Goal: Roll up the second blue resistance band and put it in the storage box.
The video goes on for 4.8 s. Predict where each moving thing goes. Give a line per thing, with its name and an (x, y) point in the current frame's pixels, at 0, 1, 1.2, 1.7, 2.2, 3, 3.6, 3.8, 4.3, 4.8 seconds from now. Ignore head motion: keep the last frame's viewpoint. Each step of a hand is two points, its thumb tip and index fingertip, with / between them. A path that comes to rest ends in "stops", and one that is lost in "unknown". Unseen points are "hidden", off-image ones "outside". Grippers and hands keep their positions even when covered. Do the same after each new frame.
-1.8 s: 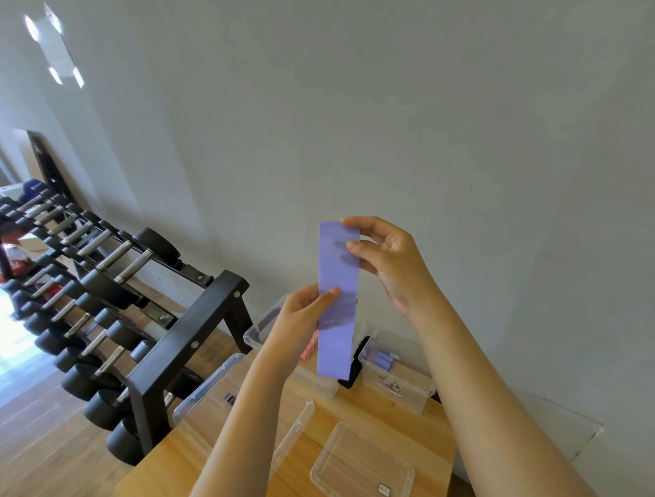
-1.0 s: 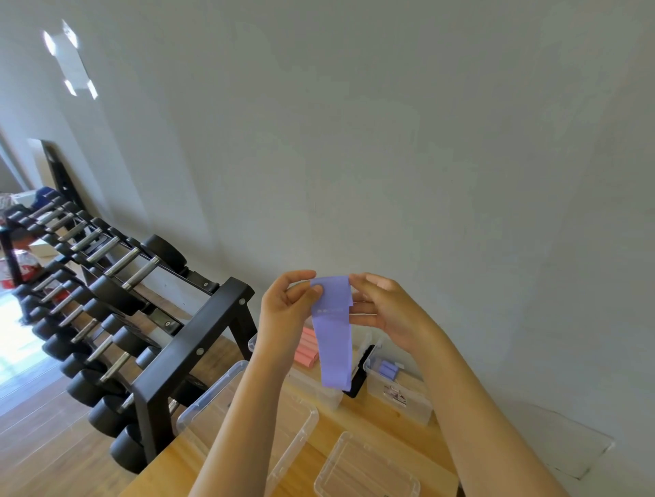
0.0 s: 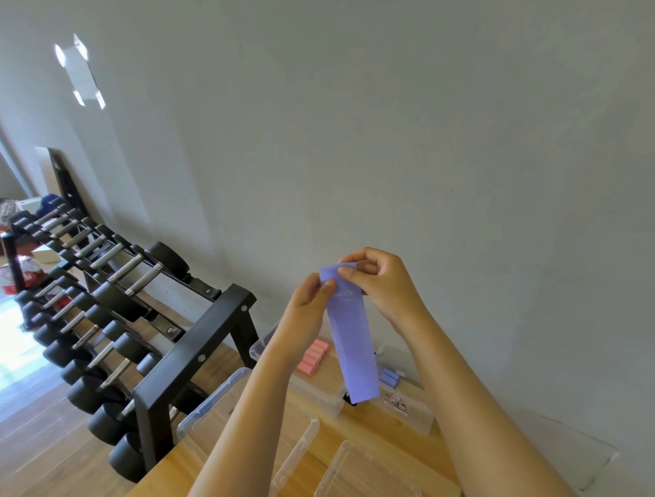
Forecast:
blue resistance band: (351, 330) (344, 324) (341, 319) (347, 319) (343, 320) (341, 313) (346, 297) (344, 283) (345, 284) (339, 298)
left hand: (333, 276)/(338, 285) (328, 258)/(333, 273) (328, 258)/(333, 274) (319, 269)/(327, 269) (322, 264)/(329, 263) (320, 267)/(320, 265) (340, 291)/(342, 279) (338, 300)/(339, 290) (327, 282)/(328, 287) (318, 266)/(320, 265)
right hand: (343, 270)/(341, 268) (345, 267)/(347, 272) (347, 264)/(348, 269) (350, 258)/(352, 263) (351, 256)/(344, 249) (352, 255)/(345, 247) (356, 233)/(351, 224) (363, 230)/(360, 221) (373, 234)/(371, 228) (364, 250)/(363, 247)

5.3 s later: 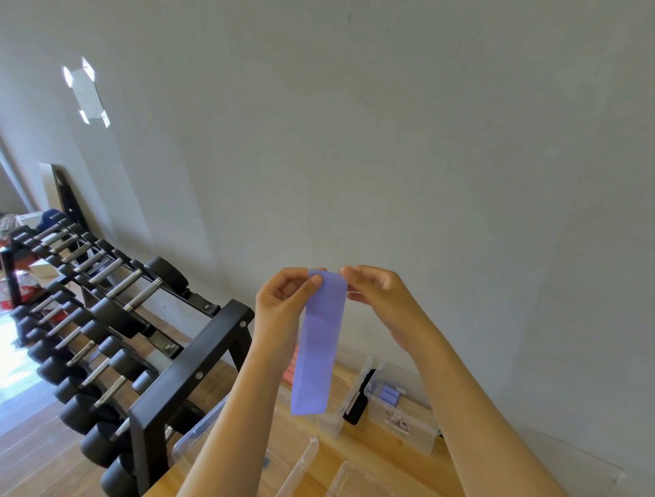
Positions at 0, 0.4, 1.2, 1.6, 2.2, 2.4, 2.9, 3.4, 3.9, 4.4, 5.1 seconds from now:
blue resistance band: (318, 341) (336, 348) (339, 348) (335, 327) (322, 346) (334, 333) (331, 356) (322, 345) (323, 355) (313, 373) (321, 344)
left hand: (318, 279)/(320, 276) (314, 289)/(310, 282) (317, 287)/(319, 285) (315, 284)/(318, 285) (309, 277)/(311, 282) (306, 281)/(309, 284) (304, 281)/(312, 277) (297, 282)/(309, 289) (307, 304)/(311, 296) (310, 294)/(315, 297) (308, 296)/(315, 294)
right hand: (339, 269)/(331, 280) (336, 278)/(336, 281) (337, 271)/(336, 270) (337, 272)/(338, 272) (338, 279)/(337, 271) (341, 278)/(341, 275) (341, 275)/(337, 270) (334, 270)/(335, 285) (332, 297)/(328, 293) (332, 287)/(327, 285) (332, 294)/(328, 294)

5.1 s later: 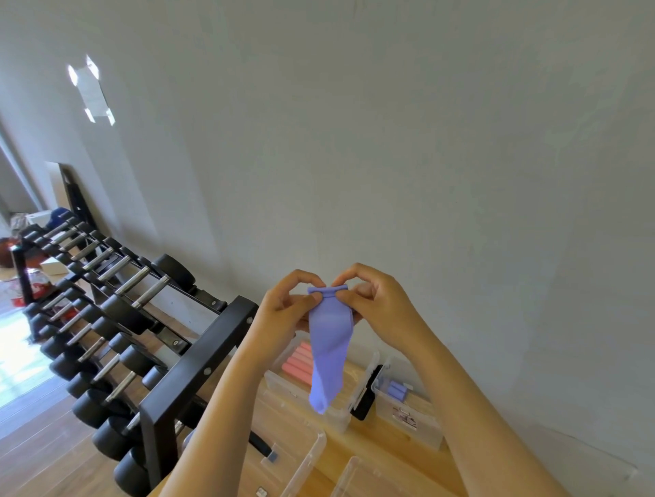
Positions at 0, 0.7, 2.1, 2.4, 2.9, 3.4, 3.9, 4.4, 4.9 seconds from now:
blue resistance band: (330, 341) (330, 341) (348, 376) (359, 373) (361, 371) (358, 365) (350, 374) (359, 370) (364, 371)
left hand: (316, 292)/(323, 290) (316, 312)/(326, 308) (338, 330)/(349, 341) (343, 338)/(346, 330) (339, 331)/(363, 338) (344, 327)/(360, 335) (348, 332)/(356, 333) (356, 349)/(348, 326) (353, 339)/(364, 334)
right hand: (340, 291)/(336, 290) (337, 313)/(335, 307) (351, 347)/(346, 336) (356, 339)/(356, 330) (357, 338)/(355, 326) (357, 334)/(355, 324) (367, 345)/(359, 333) (366, 337)/(366, 328) (376, 325)/(374, 327)

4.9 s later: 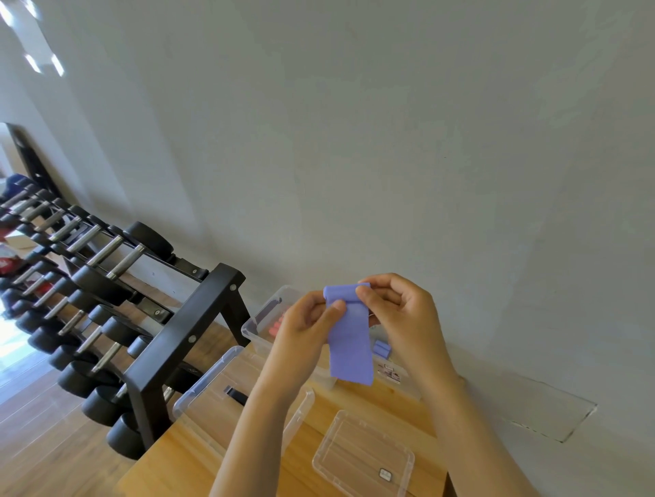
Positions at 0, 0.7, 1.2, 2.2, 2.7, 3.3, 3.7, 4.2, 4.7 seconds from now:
blue resistance band: (349, 332) (348, 331) (347, 336) (337, 328) (336, 314) (329, 308) (337, 311) (359, 309) (372, 318)
left hand: (337, 301)/(348, 296) (329, 303)/(354, 298) (328, 296)/(360, 296) (327, 318)/(332, 306) (328, 320)/(329, 304) (326, 309)/(325, 295) (332, 314)/(328, 291) (357, 312)/(353, 308) (369, 318)/(366, 314)
right hand: (361, 286)/(359, 288) (358, 289)/(358, 289) (351, 301)/(353, 293) (344, 311)/(344, 299) (347, 305)/(349, 294) (343, 306)/(350, 300) (354, 313)/(354, 313) (373, 309)/(376, 301) (380, 320)/(379, 317)

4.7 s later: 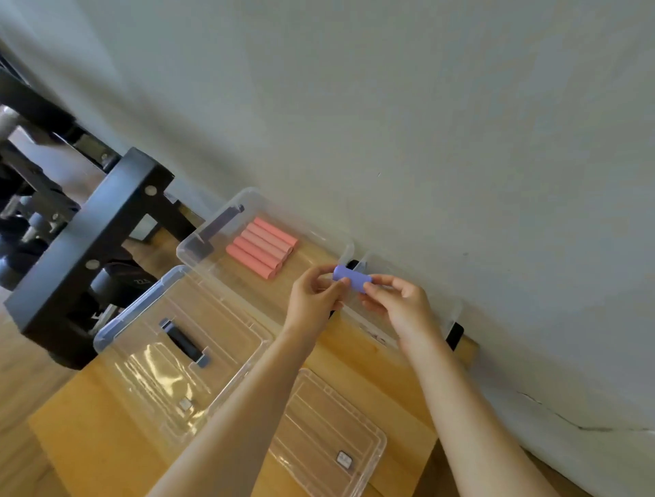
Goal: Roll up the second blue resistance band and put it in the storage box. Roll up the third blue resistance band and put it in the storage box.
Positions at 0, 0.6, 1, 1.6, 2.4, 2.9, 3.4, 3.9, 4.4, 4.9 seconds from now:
blue resistance band: (352, 278) (366, 307) (366, 305) (365, 302) stops
left hand: (346, 279)/(344, 270) (337, 276)/(326, 272) (342, 276)/(328, 272) (341, 276)/(329, 274) (342, 276)/(329, 273) (342, 275)/(328, 273) (325, 304)/(314, 282) (252, 429)/(248, 403) outside (239, 473)/(238, 467)
right hand: (365, 284)/(365, 279) (371, 313)/(373, 310) (370, 312)/(371, 311) (367, 308)/(368, 309) (370, 308)/(371, 311) (373, 308)/(374, 309) (336, 340)/(338, 319) (258, 461)/(259, 435) outside (242, 437)/(239, 446)

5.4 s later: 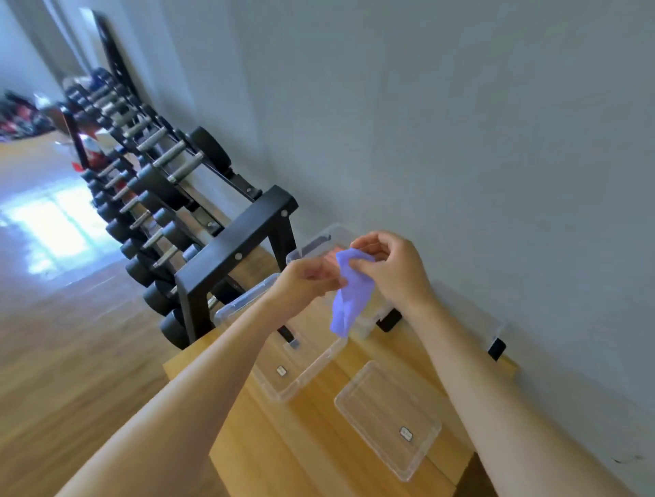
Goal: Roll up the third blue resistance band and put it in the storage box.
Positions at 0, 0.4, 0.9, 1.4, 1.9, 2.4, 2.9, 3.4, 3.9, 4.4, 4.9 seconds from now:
blue resistance band: (352, 291) (394, 245) (383, 165) (415, 164) (377, 192) (370, 191) (394, 195) (426, 171) (447, 172) (434, 235) (415, 377)
left hand: (343, 282)/(341, 283) (371, 158)/(378, 173) (380, 77)/(397, 88) (367, 82)/(383, 94) (357, 89)/(358, 90) (341, 72)/(334, 49) (359, 87)/(359, 95) (387, 96)/(385, 101) (390, 108)/(384, 118) (352, 141)/(350, 146) (321, 170)/(355, 164)
right hand: (354, 262)/(352, 250) (378, 172)/(389, 147) (451, 60)/(415, 101) (417, 75)/(416, 68) (401, 84)/(420, 88) (391, 73)/(403, 42) (403, 62)/(417, 30) (426, 90)/(437, 68) (420, 93)/(428, 90) (398, 125)/(409, 115) (414, 141)/(412, 160)

